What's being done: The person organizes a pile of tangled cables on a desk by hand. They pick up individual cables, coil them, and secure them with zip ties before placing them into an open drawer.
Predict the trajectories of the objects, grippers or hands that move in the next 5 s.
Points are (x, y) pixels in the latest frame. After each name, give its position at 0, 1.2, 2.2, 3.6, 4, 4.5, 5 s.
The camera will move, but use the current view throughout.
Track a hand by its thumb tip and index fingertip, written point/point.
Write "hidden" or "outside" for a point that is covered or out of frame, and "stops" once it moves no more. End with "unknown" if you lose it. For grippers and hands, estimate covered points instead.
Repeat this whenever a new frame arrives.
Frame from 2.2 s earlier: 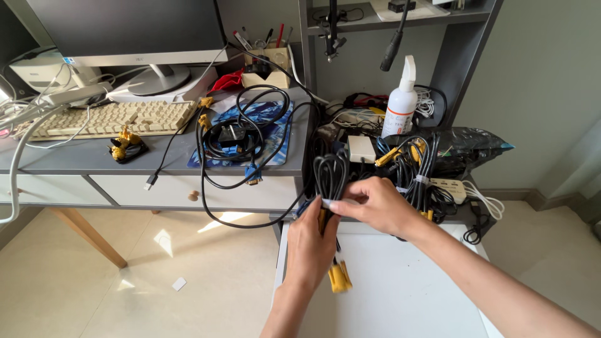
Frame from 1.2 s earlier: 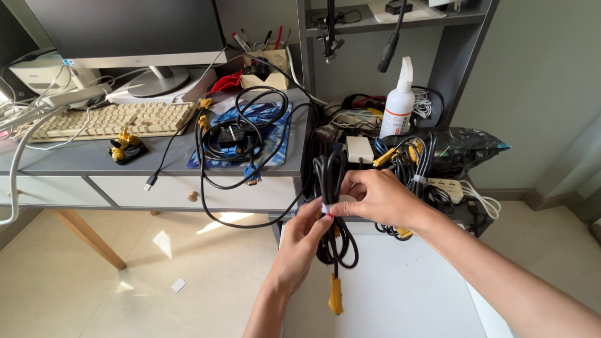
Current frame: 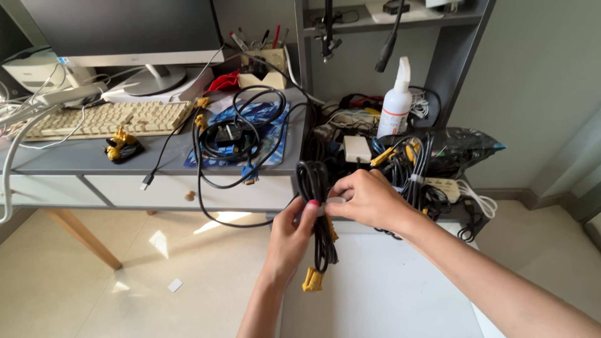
coiled black cable with yellow connectors: (318, 216) (333, 252) (339, 260) (391, 240) (399, 250) (370, 198) (377, 196)
small white roll of tie tape: (335, 202) (346, 224) (360, 307) stops
left hand: (316, 202)/(321, 205) (327, 236)/(312, 217) (319, 234)/(326, 235) (359, 255)/(375, 265) (392, 230)/(391, 213) (349, 184)/(349, 167) (280, 170)/(306, 144)
right hand: (331, 209)/(334, 196) (340, 236)/(339, 225) (363, 269)/(352, 282) (392, 147)/(392, 171) (377, 149)/(372, 172) (397, 191)/(370, 197) (400, 208)/(382, 199)

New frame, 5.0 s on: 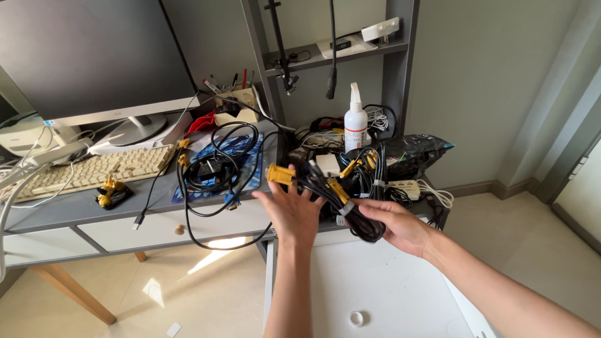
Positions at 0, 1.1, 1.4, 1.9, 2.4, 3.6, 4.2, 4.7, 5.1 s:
coiled black cable with yellow connectors: (342, 203) (431, 264) (438, 270) (430, 268) (423, 247) (399, 231) (386, 228) (401, 245) (430, 267)
left hand: (253, 193)/(275, 168) (362, 225)/(392, 213) (393, 242)/(408, 229) (392, 243)/(397, 238) (400, 242)/(408, 240) (386, 233)/(357, 235) (370, 238)/(364, 240) (397, 261)/(396, 275) (424, 266)/(427, 278)
right hand: (362, 209)/(348, 205) (440, 289)/(424, 282) (444, 296)/(430, 293) (437, 292)/(429, 290) (433, 280)/(433, 271) (424, 261)/(410, 238) (406, 233)/(401, 231) (397, 235)/(404, 233) (410, 244)/(400, 234)

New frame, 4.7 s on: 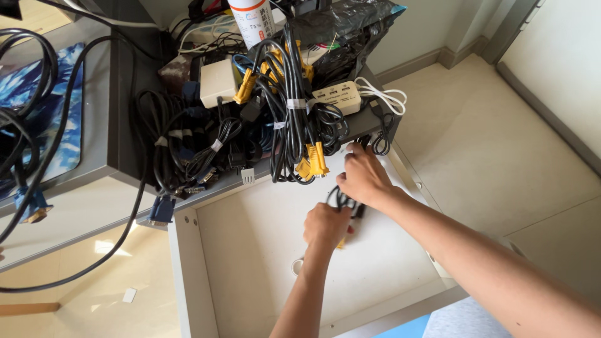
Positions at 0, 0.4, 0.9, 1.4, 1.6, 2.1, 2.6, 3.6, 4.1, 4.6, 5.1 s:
coiled black cable with yellow connectors: (348, 201) (387, 223) (387, 228) (387, 229) (387, 233) (391, 238) stops
coiled black cable with yellow connectors: (296, 106) (296, 106) (296, 106) (296, 106) (296, 106) (296, 106) (296, 106) (298, 117) (278, 79) (262, 84) (160, 139)
left hand: (345, 212)/(346, 228) (379, 210)/(383, 223) (379, 203)/(367, 183) (365, 209)/(345, 179) (346, 210)/(332, 183) (325, 225)/(321, 197) (271, 162)/(284, 157) (247, 98)/(285, 90) (212, 56)/(265, 44) (160, 59)/(232, 39) outside/(99, 58)
right hand: (343, 175)/(352, 170) (361, 185)/(348, 172) (365, 180)/(354, 150) (355, 176)/(352, 151) (349, 177)/(354, 157) (355, 169)/(355, 157) (337, 134)/(343, 109) (299, 109)/(298, 94) (281, 67)/(286, 39) (254, 78)/(255, 44) (178, 166)/(190, 104)

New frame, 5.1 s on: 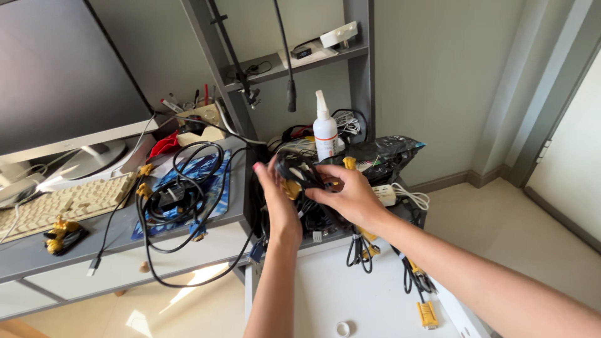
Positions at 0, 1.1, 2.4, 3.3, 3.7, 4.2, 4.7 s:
coiled black cable with yellow connectors: (302, 183) (301, 248) (362, 229) (415, 261) (416, 269) (418, 286) (418, 272)
left hand: (257, 167)/(282, 153) (276, 238)/(281, 224) (322, 241)/(332, 231) (385, 275)/(395, 275) (385, 281)/(397, 284) (393, 294)/(402, 305) (393, 287)/(401, 294)
right hand: (310, 193)/(314, 171) (333, 255)/(328, 229) (362, 191)/(352, 194) (407, 225)/(397, 229) (411, 236)/(400, 240) (411, 257)/(402, 261) (401, 249)/(410, 245)

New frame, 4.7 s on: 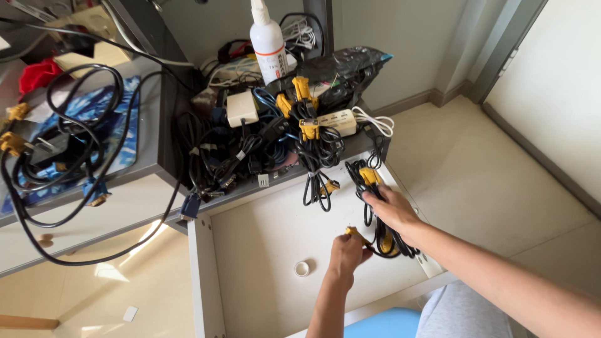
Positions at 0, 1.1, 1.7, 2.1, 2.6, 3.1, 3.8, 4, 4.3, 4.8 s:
coiled black cable with yellow connectors: (383, 216) (368, 201) (367, 198) (372, 204) (382, 225) stops
coiled black cable with yellow connectors: (314, 171) (314, 171) (314, 171) (314, 171) (314, 171) (300, 153) (282, 143) (271, 148) (239, 162) (193, 210)
left hand: (357, 234)/(365, 239) (351, 222)/(347, 218) (320, 235)/(321, 229) (322, 244)/(322, 237) (308, 187)/(300, 176) (311, 172)/(299, 162) (296, 162)/(283, 154) (289, 160)/(276, 154) (274, 163)/(258, 160) (250, 176)/(246, 180)
right hand: (366, 195)/(376, 188) (360, 187)/(363, 167) (363, 186)/(363, 166) (356, 184)/(353, 165) (326, 187)/(333, 173) (316, 188)/(317, 172) (307, 183)/(307, 162) (300, 185)/(302, 160) (289, 189)/(288, 162) (277, 197)/(264, 171)

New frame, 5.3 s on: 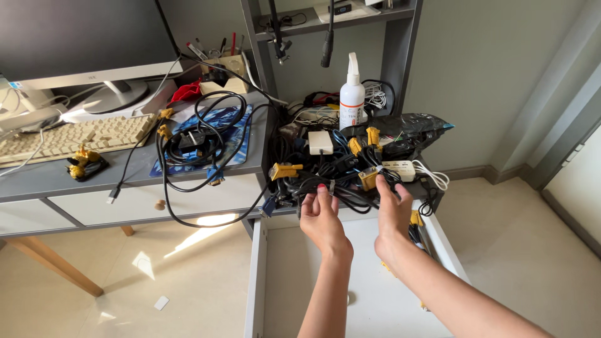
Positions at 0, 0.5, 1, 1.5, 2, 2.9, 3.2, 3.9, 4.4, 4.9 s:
coiled black cable with yellow connectors: (329, 187) (330, 184) (340, 192) (346, 192) (354, 196) (416, 238) (427, 248) (414, 242) (392, 245) (392, 245)
left hand: (320, 190)/(318, 190) (305, 191)/(314, 186) (261, 194)/(303, 188) (285, 188)/(304, 190) (282, 198)/(304, 201) (420, 241)/(412, 228) (427, 245)/(427, 238) (409, 234)/(405, 227) (382, 236)/(373, 229) (381, 234)/(378, 231)
right hand: (378, 178)/(396, 186) (371, 178)/(373, 176) (382, 180)/(380, 154) (391, 173)/(371, 176) (397, 151)/(384, 157) (408, 175)/(400, 187) (420, 203)/(419, 197) (401, 210)/(401, 198) (406, 231)/(408, 214) (405, 229)/(404, 214)

